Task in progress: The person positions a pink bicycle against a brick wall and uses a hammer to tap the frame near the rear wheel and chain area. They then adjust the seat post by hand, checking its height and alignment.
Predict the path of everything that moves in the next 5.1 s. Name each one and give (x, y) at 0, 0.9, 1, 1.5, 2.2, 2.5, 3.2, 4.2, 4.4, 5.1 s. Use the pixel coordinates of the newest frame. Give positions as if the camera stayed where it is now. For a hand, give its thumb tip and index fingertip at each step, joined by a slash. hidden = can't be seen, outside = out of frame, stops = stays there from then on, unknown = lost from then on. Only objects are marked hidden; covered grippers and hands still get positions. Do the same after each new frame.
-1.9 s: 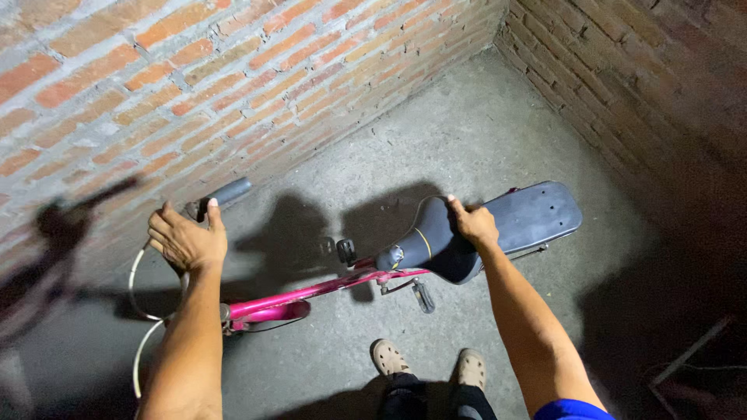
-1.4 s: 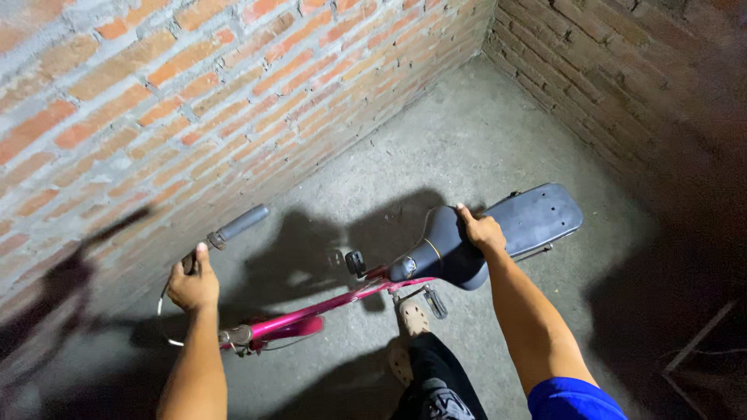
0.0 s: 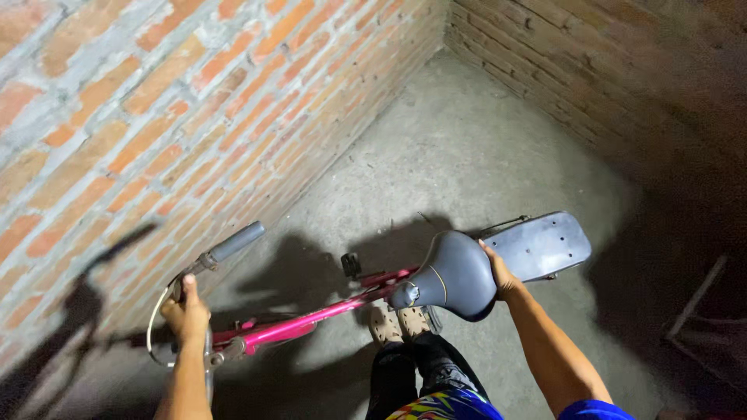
pink bicycle: (376, 294) (419, 265) (420, 263) (422, 258) (422, 257) (435, 259) (482, 258) (505, 237) (510, 235) (494, 231)
left hand: (191, 278)/(194, 298) (275, 179)/(273, 199) (276, 175)/(274, 197) (282, 165)/(279, 187) (294, 142)/(292, 161) (340, 125)/(330, 146) (484, 107)/(474, 110) (544, 91)/(515, 62) (545, 103)/(519, 63) (536, 229)/(502, 211)
right hand: (482, 240)/(460, 256) (543, 266)/(512, 271) (544, 266)/(512, 273) (544, 268)/(511, 275) (557, 280)/(526, 282) (583, 305)/(550, 300) (633, 369)/(604, 352) (614, 341)/(581, 318) (616, 333)/(582, 311) (555, 247)/(569, 239)

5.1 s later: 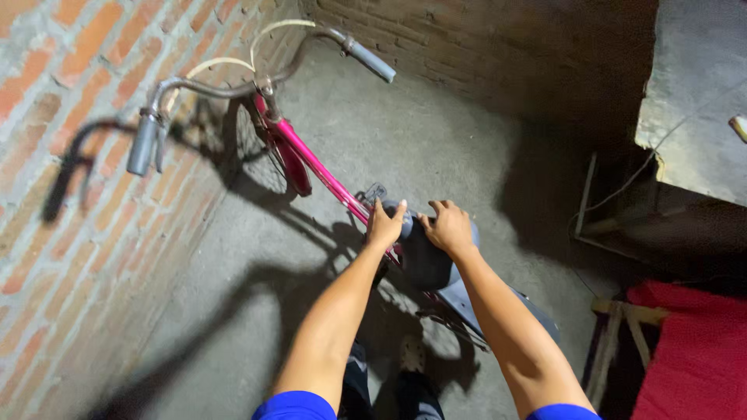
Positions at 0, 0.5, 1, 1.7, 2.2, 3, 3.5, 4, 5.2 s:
pink bicycle: (368, 219) (373, 221) (369, 227) (360, 251) (348, 271) (336, 262) (332, 264) (269, 283) (264, 289)
left hand: (404, 203)/(374, 196) (405, 222)/(396, 236) (400, 274)/(415, 283) (378, 281)/(388, 284) (413, 333)/(415, 328) (432, 329)/(433, 338) (394, 359)/(376, 373) (294, 397)/(278, 402) (273, 406)/(261, 408)
right hand: (419, 214)/(430, 201) (410, 217)/(423, 205) (403, 213)/(418, 201) (445, 236)/(454, 228) (454, 305)/(462, 291) (451, 307)/(472, 293) (411, 345)/(436, 327) (321, 374)/(348, 362) (310, 373)/(324, 369)

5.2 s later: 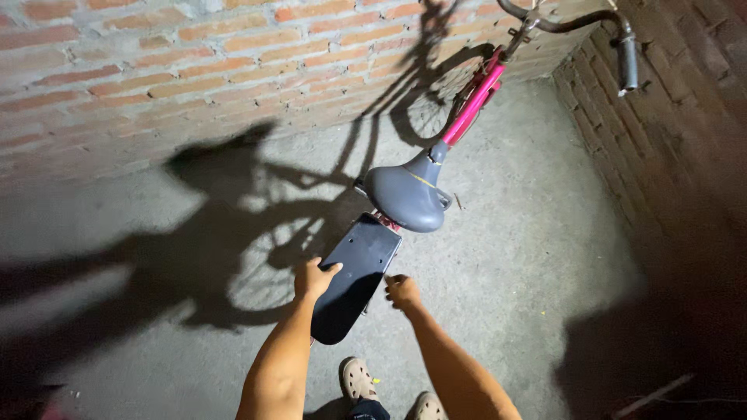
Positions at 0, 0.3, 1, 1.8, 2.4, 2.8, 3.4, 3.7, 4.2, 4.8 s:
pink bicycle: (414, 187) (408, 186) (414, 180) (416, 174) (414, 173) (410, 178) (414, 175) (404, 188) (403, 158) (416, 140)
left hand: (341, 266)/(321, 260) (349, 245)/(327, 240) (447, 173)/(414, 162) (435, 179)/(409, 170) (436, 172)/(408, 170) (349, 178)/(355, 201) (343, 194)/(365, 197) (332, 208)/(353, 215) (322, 149)/(340, 167) (346, 96)/(347, 120)
right hand: (382, 271)/(385, 280) (450, 218)/(452, 225) (600, 84)/(622, 76) (582, 79)/(594, 93) (539, 97)/(544, 111) (540, 102)/(544, 115) (540, 105)/(541, 116) (541, 113)/(546, 121) (581, 137)/(584, 145) (600, 128)/(602, 136)

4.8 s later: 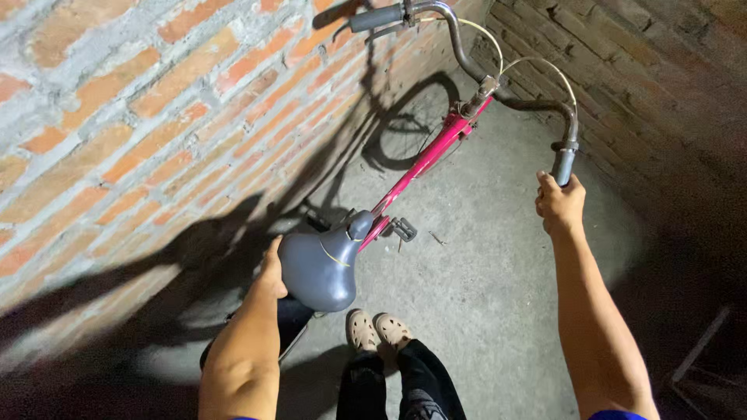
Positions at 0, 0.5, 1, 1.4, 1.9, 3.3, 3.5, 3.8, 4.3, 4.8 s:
pink bicycle: (373, 222) (368, 223) (362, 232) (359, 235) (349, 238) (349, 238) (351, 234) (337, 194) stops
left hand: (278, 236)/(294, 247) (269, 232)/(292, 238) (260, 233)/(267, 249) (276, 278)/(272, 271) (293, 340)/(269, 308) (319, 294)/(292, 284) (351, 278)/(343, 274) (363, 258)/(358, 244) (358, 253)/(355, 237) (357, 251)/(355, 236)
right hand: (542, 172)/(548, 177) (573, 118)/(586, 119) (612, 108)/(600, 107) (445, 203)/(456, 198) (324, 277)/(329, 241) (401, 241)/(409, 221) (401, 238)/(412, 220) (402, 240)/(414, 224) (402, 235)/(413, 221) (396, 241)/(406, 233)

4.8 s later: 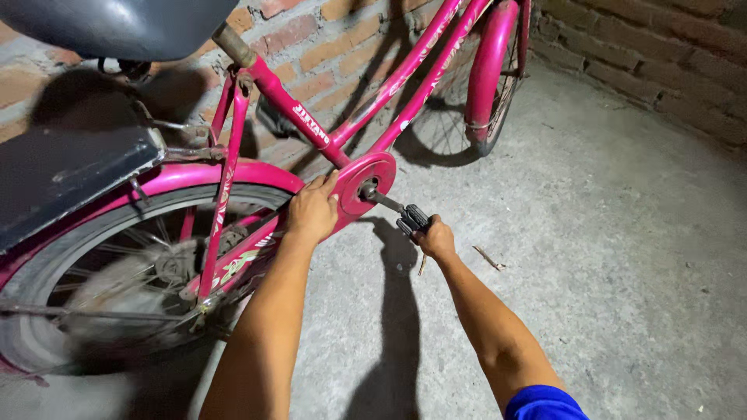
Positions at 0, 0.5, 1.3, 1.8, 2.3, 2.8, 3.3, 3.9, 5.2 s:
pink bicycle: (338, 161) (340, 153) (337, 150) (339, 155) (333, 166) (328, 150) (331, 149) (332, 152) (335, 158)
left hand: (337, 197)/(335, 171) (328, 196)/(328, 167) (331, 210)/(326, 171) (327, 196)/(328, 182) (287, 173)/(254, 122) (282, 148)/(207, 93) (241, 146)/(221, 94) (244, 142)/(222, 97) (274, 155)/(221, 104)
right hand: (416, 235)/(431, 224) (366, 273)/(371, 258) (449, 165)/(455, 153) (341, 285)/(349, 270) (441, 174)/(438, 165) (437, 197)/(434, 189) (324, 258)/(335, 245) (376, 273)/(373, 262) (390, 252)/(388, 241)

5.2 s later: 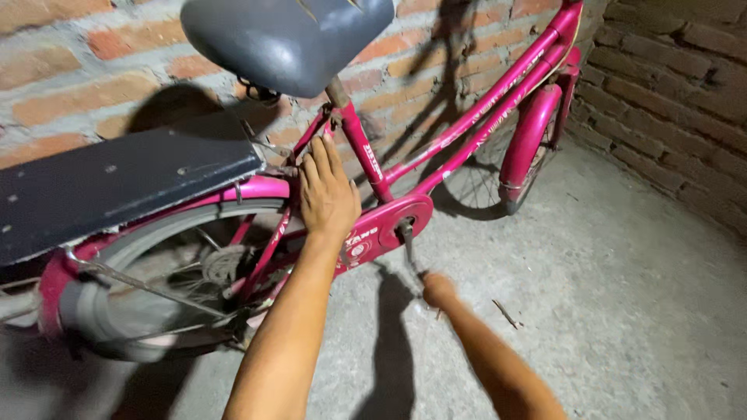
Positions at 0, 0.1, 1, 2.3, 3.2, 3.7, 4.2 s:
left hand: (352, 183)/(323, 136) (350, 178)/(326, 135) (341, 168)/(329, 135) stops
right hand: (421, 286)/(420, 276) (369, 308)/(373, 293) (433, 218)/(445, 208) (412, 305)/(413, 293) (412, 299)/(419, 289) (478, 230)/(479, 223) (451, 209)/(460, 194)

